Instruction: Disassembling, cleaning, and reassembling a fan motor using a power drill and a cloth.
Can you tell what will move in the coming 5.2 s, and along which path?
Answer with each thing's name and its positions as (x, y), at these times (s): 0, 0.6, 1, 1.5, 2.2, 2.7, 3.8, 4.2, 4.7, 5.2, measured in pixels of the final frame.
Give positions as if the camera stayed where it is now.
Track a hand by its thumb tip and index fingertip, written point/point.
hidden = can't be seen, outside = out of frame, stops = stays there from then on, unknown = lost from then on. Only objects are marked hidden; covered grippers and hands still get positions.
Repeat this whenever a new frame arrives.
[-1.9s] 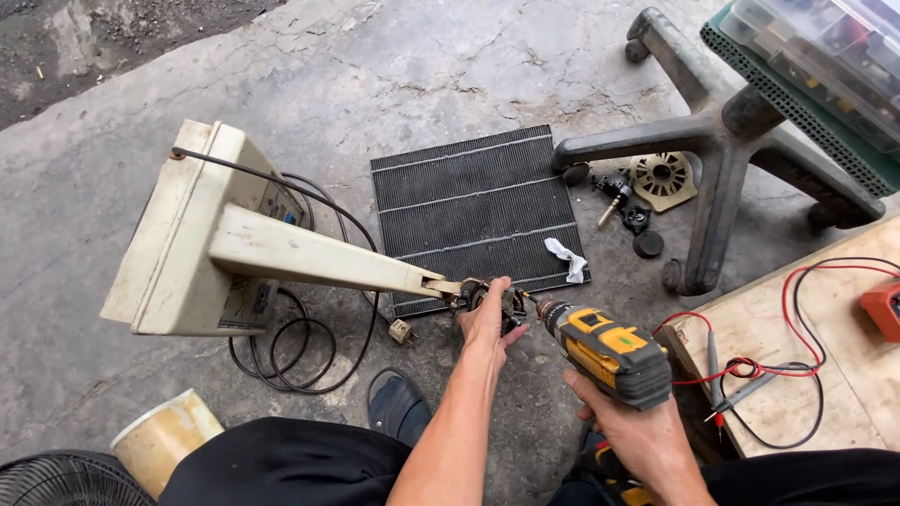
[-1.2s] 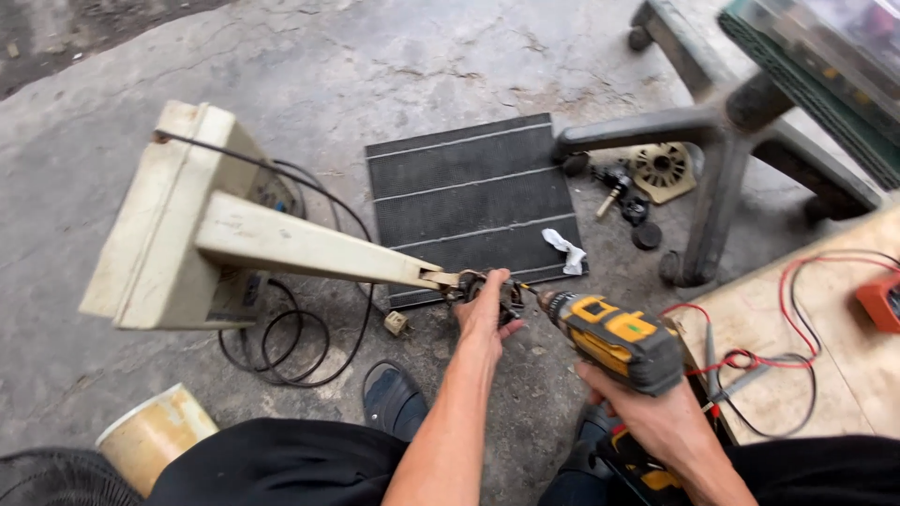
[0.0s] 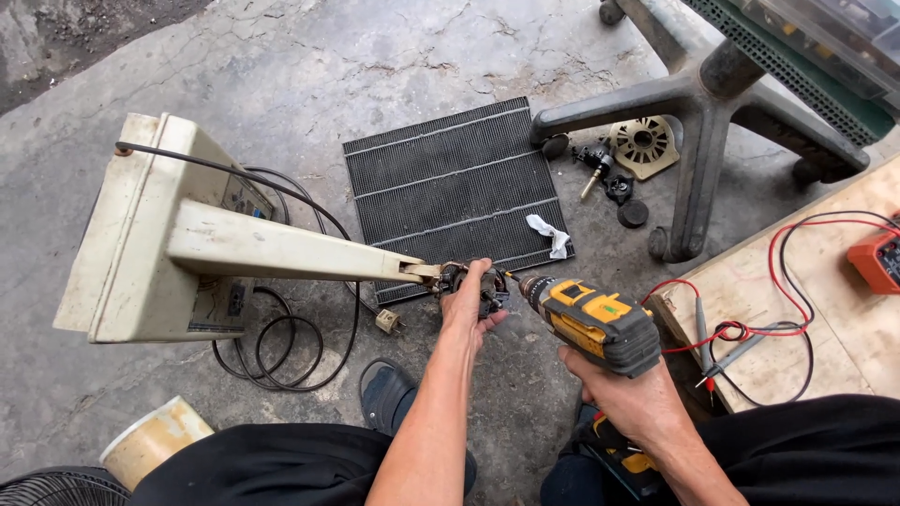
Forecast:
yellow and black cordless drill: (596, 322) (593, 316) (605, 316) (607, 316) (599, 356) (577, 359) (580, 365) (583, 366) (584, 367) (633, 369)
left hand: (487, 259)/(481, 285) (486, 254)/(490, 281) (492, 251)/(484, 282) (489, 249)/(486, 278) (490, 251)/(484, 267) (490, 253)/(480, 269) stops
right hand: (565, 358)/(572, 340) (566, 352)/(570, 347) (569, 350)/(581, 381) (569, 351)/(574, 367) (563, 390)/(561, 383) (549, 393)/(554, 376) (546, 397)/(550, 387) (548, 398)/(553, 384) (548, 398)/(555, 386) (583, 401)/(587, 373)

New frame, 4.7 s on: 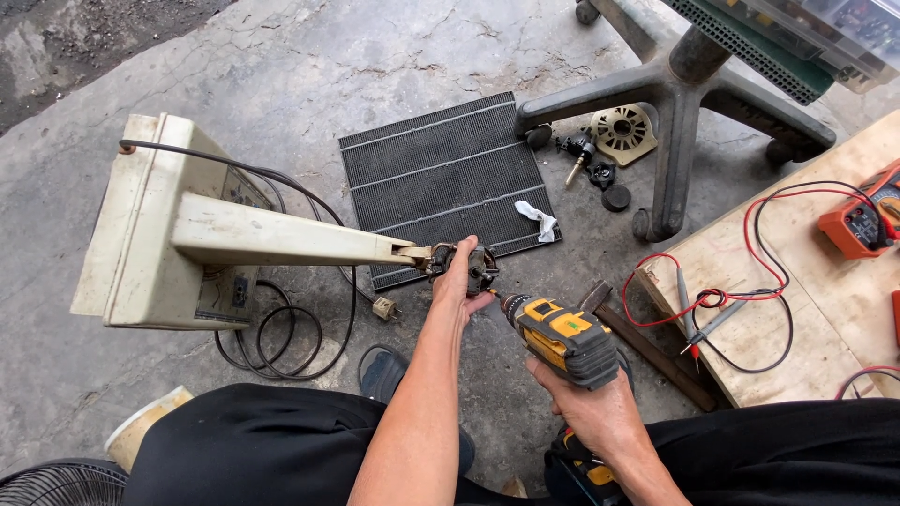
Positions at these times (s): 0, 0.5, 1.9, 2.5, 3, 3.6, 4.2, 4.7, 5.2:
yellow and black cordless drill: (567, 340) (610, 335) (542, 278) (547, 328) (556, 324) (549, 328) (547, 322) (540, 320) (542, 317)
left hand: (477, 238)/(471, 261) (474, 236)/(471, 263) (474, 277)/(464, 282) (443, 294)/(465, 288) (446, 293)/(463, 292) (449, 292)/(455, 288) stops
right hand: (532, 371)/(540, 361) (564, 367)/(568, 343) (511, 323)/(515, 305) (514, 366)/(517, 355) (521, 362)/(522, 360) (518, 365)/(518, 352) (516, 362)/(519, 347) (510, 359)/(513, 342) (513, 356)/(514, 335)

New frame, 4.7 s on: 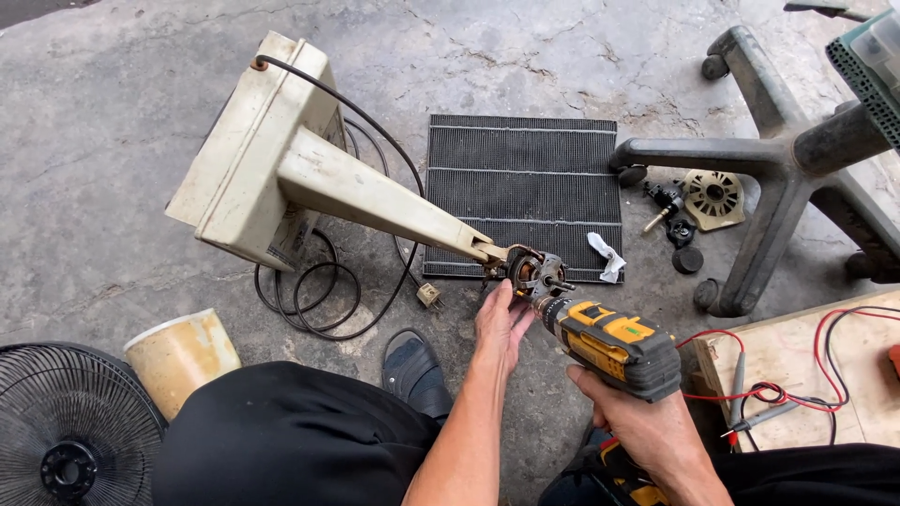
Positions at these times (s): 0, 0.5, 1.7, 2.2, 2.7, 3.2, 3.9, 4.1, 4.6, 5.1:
yellow and black cordless drill: (617, 347) (620, 344) (619, 344) (677, 336) (666, 296) (656, 294) (657, 291) (654, 296) (646, 304) (634, 306)
left hand: (507, 287)/(507, 283) (507, 286)/(506, 282) (506, 286)/(505, 280) (502, 255)/(501, 241) (512, 243)/(512, 239) (507, 244)/(509, 238) (517, 277)/(505, 234) (531, 286)/(498, 266) (514, 317)/(505, 236) (516, 306)/(505, 236)
right hand: (576, 375)/(579, 359) (580, 372)/(582, 352) (578, 372)/(579, 352) (618, 359)/(618, 340) (616, 316)/(610, 317) (606, 314)/(600, 312) (606, 311)/(603, 308) (604, 314)/(602, 306) (598, 321)/(593, 316) (590, 321)/(584, 315)

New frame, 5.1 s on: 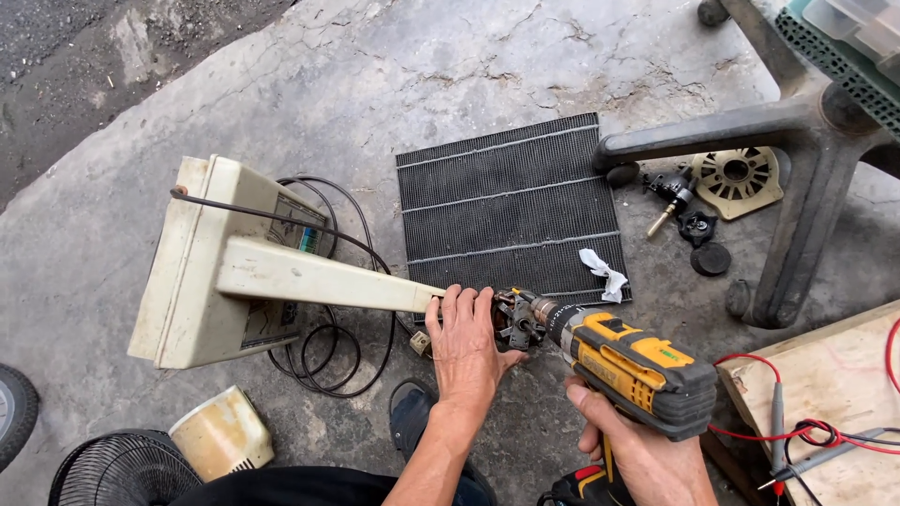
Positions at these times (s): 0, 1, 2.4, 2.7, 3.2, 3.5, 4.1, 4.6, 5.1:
yellow and black cordless drill: (636, 370) (628, 353) (678, 299) (729, 347) (729, 363) (713, 360) (690, 349) (698, 354) (702, 356)
beige fan stand with exposed motor: (284, 274) (286, 276) (291, 279) (289, 277) (306, 264) (301, 266) (291, 272) (298, 271) (300, 270)
right hand: (579, 397)/(577, 385) (576, 388)/(578, 383) (620, 346)/(619, 340) (653, 373)/(658, 357) (659, 384)/(657, 376) (646, 384)/(644, 378) (623, 376)/(627, 364) (632, 379)/(630, 368) (634, 383)/(633, 370)

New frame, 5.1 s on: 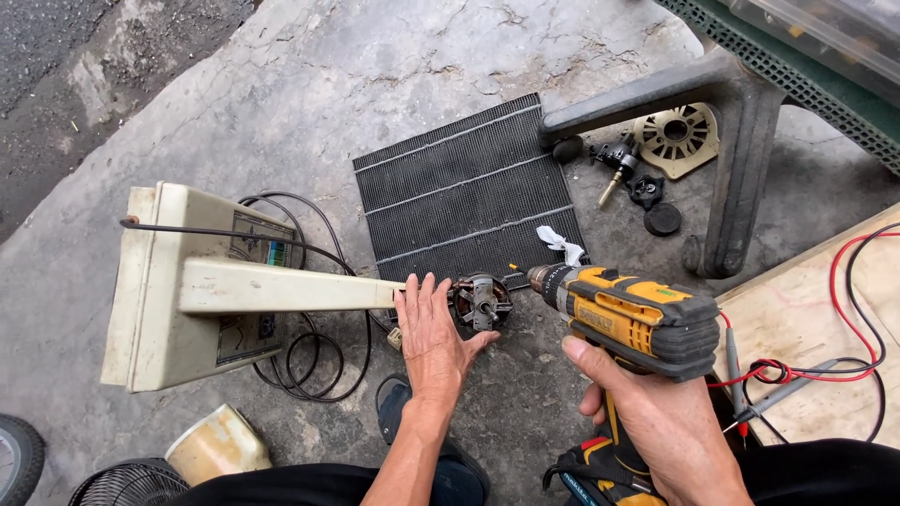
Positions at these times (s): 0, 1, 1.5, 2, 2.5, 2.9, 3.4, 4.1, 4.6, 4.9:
yellow and black cordless drill: (637, 319) (556, 265) (547, 261) (551, 275) (546, 302) (548, 338) (536, 362) (535, 364) (534, 359) (532, 333)
beige fan stand with exposed motor: (259, 288) (256, 289) (264, 292) (268, 288) (275, 286) (286, 280) stops
left hand: (493, 340)/(445, 283) (498, 337)/(451, 283) (464, 316)/(447, 272) (456, 281)/(470, 272) (460, 275)/(472, 272) (466, 275)/(477, 269) (472, 281)/(478, 274) stops
right hand: (576, 354)/(578, 342) (523, 323)/(529, 312) (518, 315)/(520, 301) (523, 332)/(532, 322) (511, 359)/(521, 342) (510, 384)/(518, 370) (499, 405)/(524, 378) (499, 404)/(518, 376) (497, 402)/(517, 376) (502, 386)/(516, 354)

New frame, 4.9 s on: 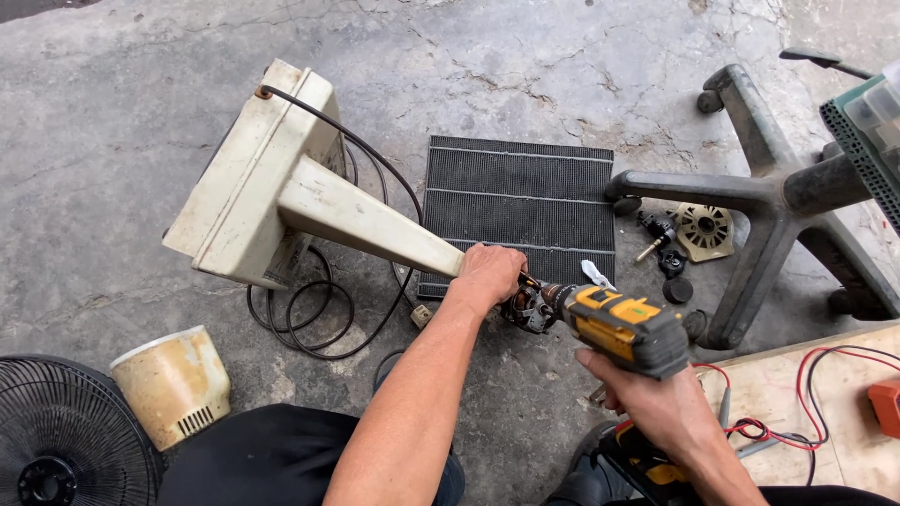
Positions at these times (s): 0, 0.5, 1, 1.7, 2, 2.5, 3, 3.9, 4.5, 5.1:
yellow and black cordless drill: (623, 329) (603, 326) (646, 353) (633, 352) (632, 352) (617, 359) (636, 344) (628, 340) stops
right hand: (585, 364)/(590, 344) (571, 361)/(575, 347) (596, 375)/(606, 355) (588, 374)/(592, 358) (587, 373)/(591, 358) (580, 385)/(589, 376) (587, 365)/(591, 361) (582, 366)/(588, 346) (583, 366)/(589, 353) (585, 365)/(590, 362)

